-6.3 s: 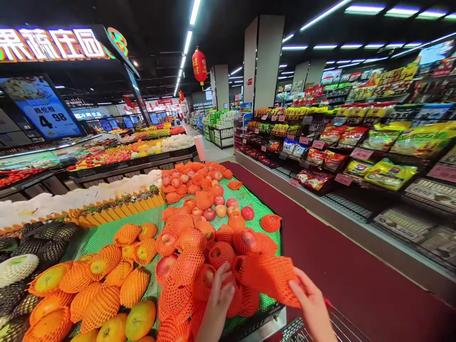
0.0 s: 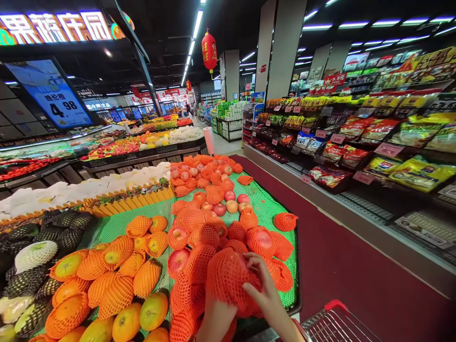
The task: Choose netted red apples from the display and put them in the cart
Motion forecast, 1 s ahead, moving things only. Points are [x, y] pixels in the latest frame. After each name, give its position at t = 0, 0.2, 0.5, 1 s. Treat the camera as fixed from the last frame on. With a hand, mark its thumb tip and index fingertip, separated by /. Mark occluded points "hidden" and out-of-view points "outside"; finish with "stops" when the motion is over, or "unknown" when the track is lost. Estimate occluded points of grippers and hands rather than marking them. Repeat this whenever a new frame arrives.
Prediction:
bunch of red-orange foam fruit nets: [229, 280] [235, 278] [263, 260] [238, 272]
right hand: [243, 282]/[244, 266] [240, 274]/[240, 253] [277, 250]/[272, 240] [249, 275]/[240, 273]

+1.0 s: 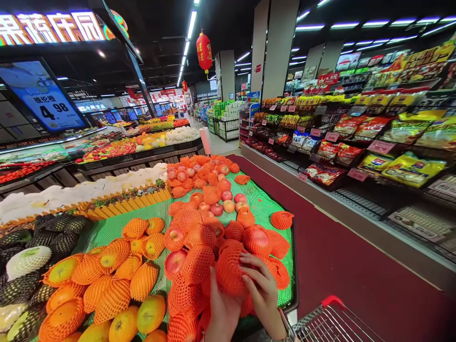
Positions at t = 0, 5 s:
left hand: [215, 266]/[229, 259] [134, 305]/[126, 300]

